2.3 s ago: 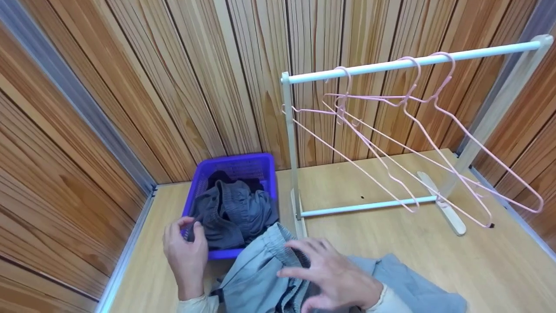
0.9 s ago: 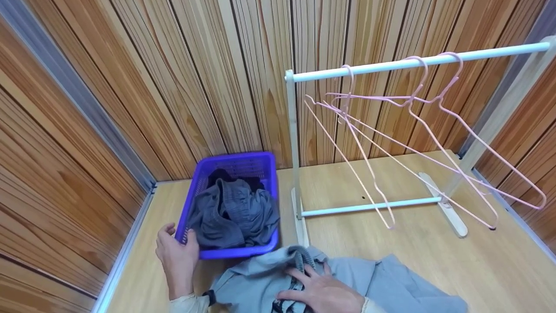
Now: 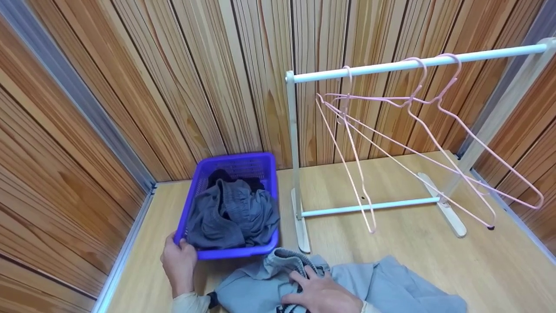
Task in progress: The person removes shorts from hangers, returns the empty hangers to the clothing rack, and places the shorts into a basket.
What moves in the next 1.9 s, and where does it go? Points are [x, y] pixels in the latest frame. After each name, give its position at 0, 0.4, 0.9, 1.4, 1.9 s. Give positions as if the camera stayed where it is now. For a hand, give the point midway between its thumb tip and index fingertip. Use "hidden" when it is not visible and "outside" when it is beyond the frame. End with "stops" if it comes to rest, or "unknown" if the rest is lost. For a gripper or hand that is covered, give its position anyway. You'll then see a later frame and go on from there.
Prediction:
light gray-green shorts: [328, 287] [330, 288] [334, 289] [335, 288] [298, 280]
right hand: [288, 312] outside [305, 306] [310, 296] [314, 285]

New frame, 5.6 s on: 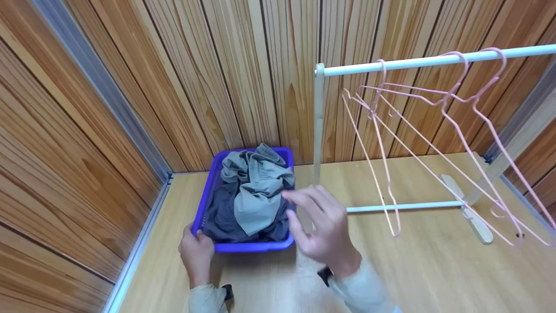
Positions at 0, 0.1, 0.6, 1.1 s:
right hand: [290, 201] [302, 209] [388, 245] [443, 235]

